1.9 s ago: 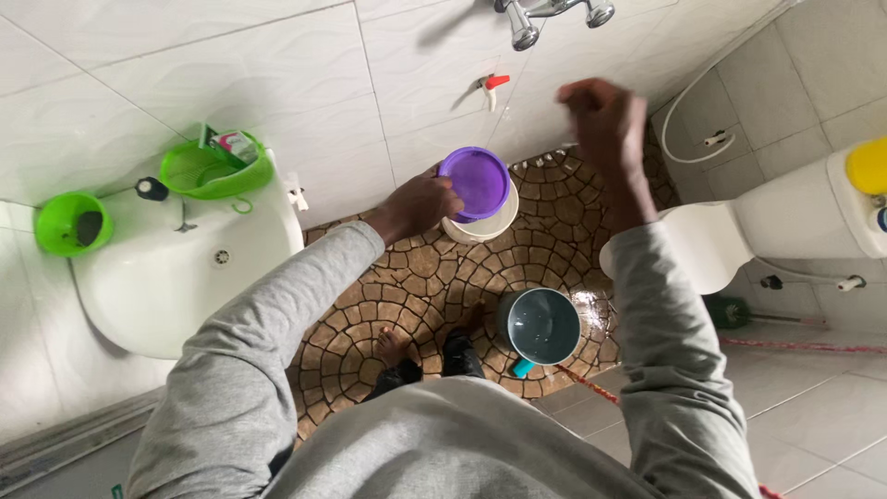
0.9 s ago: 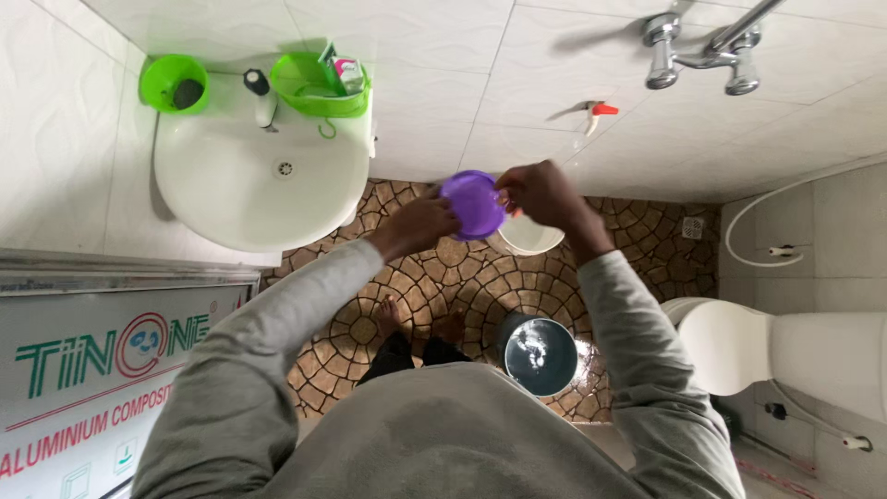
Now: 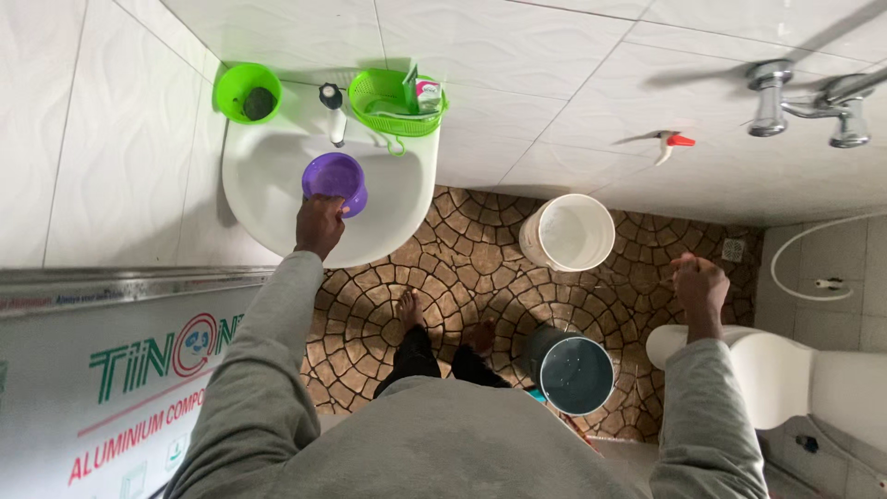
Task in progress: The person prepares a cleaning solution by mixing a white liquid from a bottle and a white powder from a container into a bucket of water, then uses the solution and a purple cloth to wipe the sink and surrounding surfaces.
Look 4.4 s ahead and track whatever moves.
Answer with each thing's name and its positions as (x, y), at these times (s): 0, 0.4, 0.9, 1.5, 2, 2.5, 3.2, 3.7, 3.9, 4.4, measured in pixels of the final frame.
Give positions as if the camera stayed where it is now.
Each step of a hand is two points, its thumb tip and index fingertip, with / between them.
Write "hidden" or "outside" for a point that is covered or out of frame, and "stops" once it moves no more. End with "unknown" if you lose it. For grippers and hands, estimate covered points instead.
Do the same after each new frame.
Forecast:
left hand: (341, 211)/(344, 205) (339, 205)/(341, 199) (416, 208)/(413, 203) outside outside outside outside outside outside outside
right hand: (689, 256)/(677, 265) (695, 305)/(691, 305) (771, 389)/(758, 382) outside outside outside outside outside outside outside

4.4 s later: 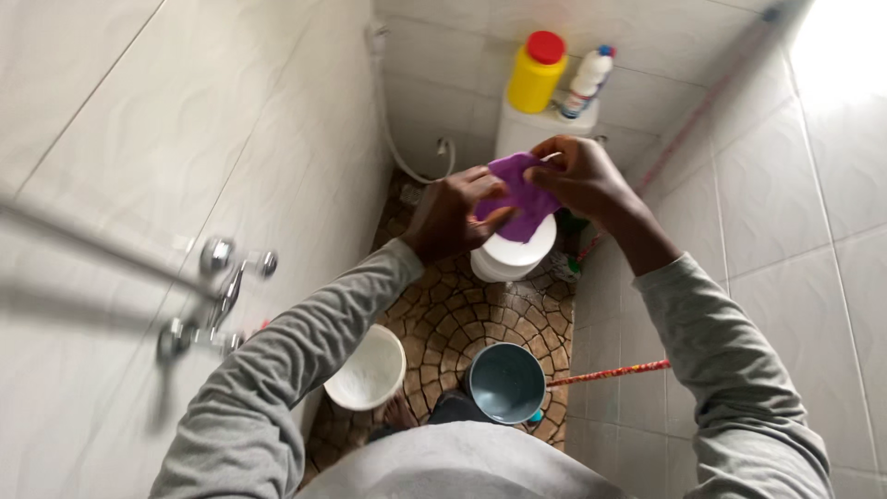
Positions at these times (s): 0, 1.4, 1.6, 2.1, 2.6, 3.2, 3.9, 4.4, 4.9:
purple cloth: (518, 194) outside outside outside outside hidden hidden outside outside
left hand: (513, 213)/(498, 197) outside outside outside outside outside outside outside outside
right hand: (533, 173)/(533, 160) outside outside outside outside outside outside outside outside

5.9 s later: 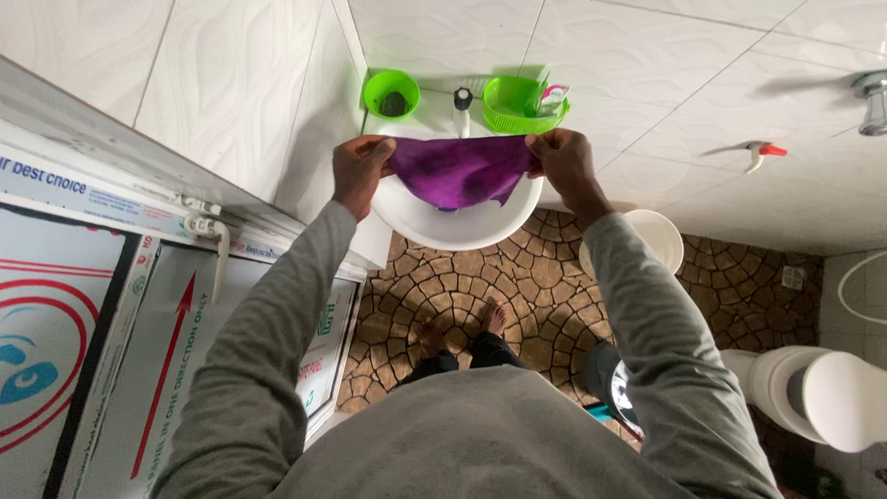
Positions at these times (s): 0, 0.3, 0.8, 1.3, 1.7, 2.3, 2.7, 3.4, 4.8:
purple cloth: (457, 171) (460, 187) (444, 199) (442, 196) (437, 192) (460, 186) (451, 195) (475, 192) (498, 188)
left hand: (394, 143)/(396, 143) (450, 160)/(447, 160) (454, 163)/(453, 157) (441, 163)/(443, 157) (436, 160)/(437, 156) (459, 149)/(457, 144) (462, 160)/(456, 155) (460, 179)/(459, 181) (497, 164)/(495, 156)
right hand: (529, 139)/(529, 149) (478, 156)/(475, 163) (459, 153)/(452, 161) (469, 170)/(475, 152) (456, 178)/(462, 183) (468, 162)/(472, 143) (466, 156)/(462, 160) (477, 160)/(473, 157) (498, 158)/(500, 130)

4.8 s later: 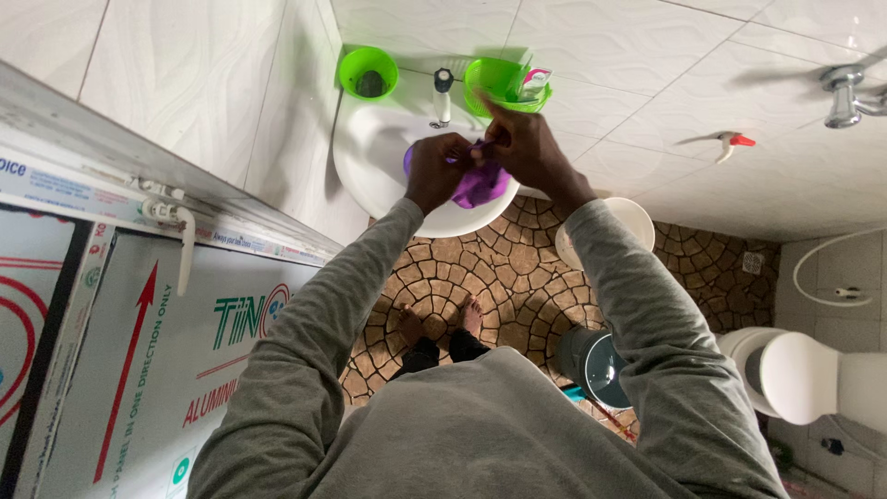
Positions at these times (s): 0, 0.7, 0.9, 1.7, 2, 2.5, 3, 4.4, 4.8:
purple plastic bowl: (413, 159) (413, 159) (413, 159) (413, 159) (413, 159) (413, 159) (445, 152) (462, 190) (455, 190)
purple cloth: (480, 182) (457, 172) (450, 211) (451, 202) (457, 188) (491, 196) (511, 204) (507, 188) (496, 219)
left hand: (478, 156)/(475, 148) (438, 161)/(438, 165) (433, 198)/(434, 197) (440, 192)/(429, 186) (451, 191)/(448, 183) (438, 196)/(435, 200) (421, 186)/(414, 186) (388, 234)/(377, 238) (385, 235)/(374, 239)
right hand: (478, 150)/(480, 122) (485, 171)/(474, 175) (467, 208)/(463, 206) (466, 191)/(467, 193) (481, 168)/(456, 174) (493, 192)/(490, 190) (520, 205)/(511, 211) (490, 212)/(485, 207) (495, 230)/(478, 222)

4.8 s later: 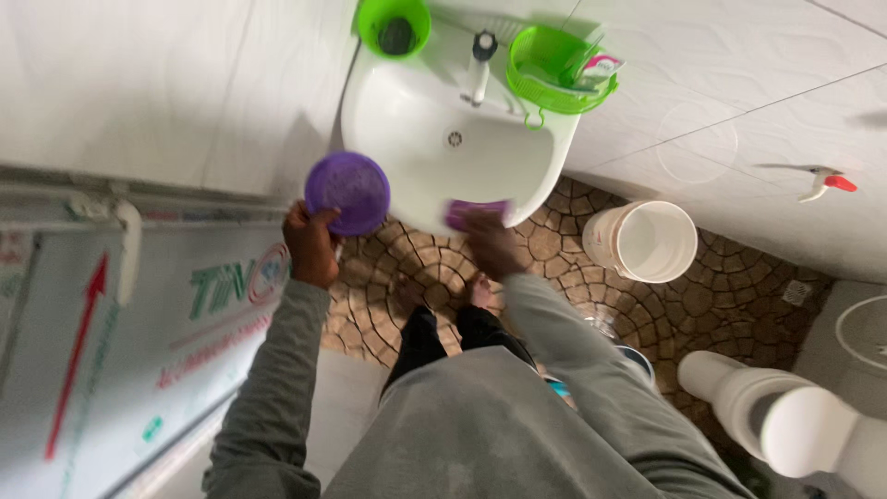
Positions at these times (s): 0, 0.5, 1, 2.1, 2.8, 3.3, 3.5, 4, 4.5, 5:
purple plastic bowl: (346, 193) (359, 171) (409, 179) (439, 217) (418, 238) (469, 229) (531, 221) (610, 207) (642, 211) (627, 194)
purple cloth: (475, 213) (507, 189) (524, 162) (552, 137) (537, 167) (551, 232) (563, 245) (602, 252) (633, 257) (624, 238)
green toiletry basket: (561, 69) (561, 69) (561, 69) (561, 69) (561, 69) (561, 69) (561, 69) (561, 69) (541, 105) (482, 96)
left hand: (338, 211)/(323, 214) (348, 194)/(334, 193) (383, 212)/(370, 209) (413, 246)/(402, 243) (402, 256)/(391, 254) (447, 244)/(434, 242) (499, 235)/(486, 232) (568, 203)/(550, 214) (513, 123)/(518, 130) (455, 115)/(460, 129)
right hand: (472, 225)/(455, 213) (494, 209)/(492, 186) (518, 182)/(534, 160) (541, 149)/(557, 121) (526, 190)/(537, 163) (568, 216)/(568, 202) (572, 221)/(564, 204) (612, 218)/(602, 218) (650, 221)/(641, 218) (640, 201)/(632, 201)

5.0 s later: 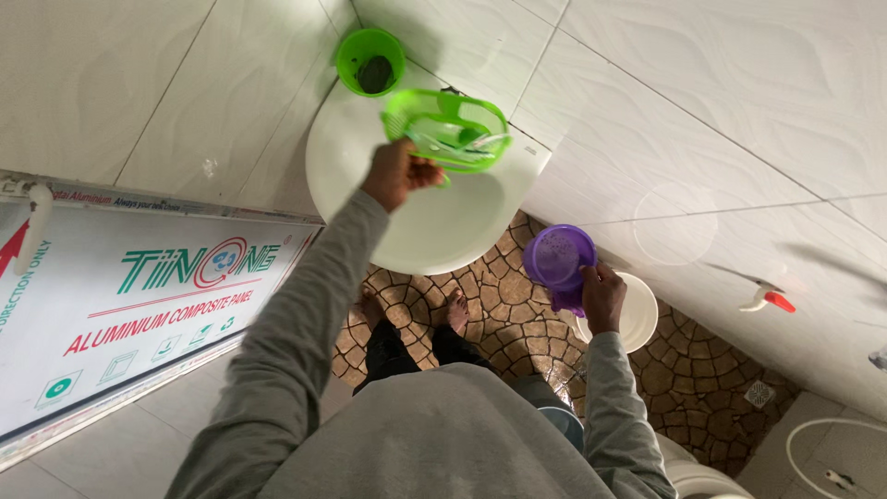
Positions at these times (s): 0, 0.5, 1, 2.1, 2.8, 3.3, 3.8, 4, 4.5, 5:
purple plastic bowl: (561, 258) (545, 252) (546, 249) (415, 203) (376, 209) (368, 209) (366, 221) (370, 230) (369, 239) (361, 236)
purple cloth: (565, 298) (551, 292) (552, 290) (534, 161) (500, 123) (502, 117) (486, 154) (462, 119) (488, 153) (489, 171)
green toiletry basket: (446, 130) (356, 35) (359, 37) (304, 72) stops
left hand: (421, 141)/(423, 155) (343, 50)/(341, 64) (330, 62)/(340, 76) (390, 219)/(398, 209) (345, 219)/(361, 207) (340, 222)/(354, 209) (339, 240)/(351, 223) (343, 252)/(355, 234) (343, 261)/(353, 243) (337, 258)/(349, 241)
right hand: (588, 267)/(583, 265) (570, 261)/(566, 258) (571, 260)/(565, 257) (524, 166)/(532, 154) (473, 136)/(469, 105) (470, 129)/(475, 96) (462, 177)/(460, 145) (439, 142)/(440, 106) (457, 167)/(464, 137) (462, 189)/(465, 161)

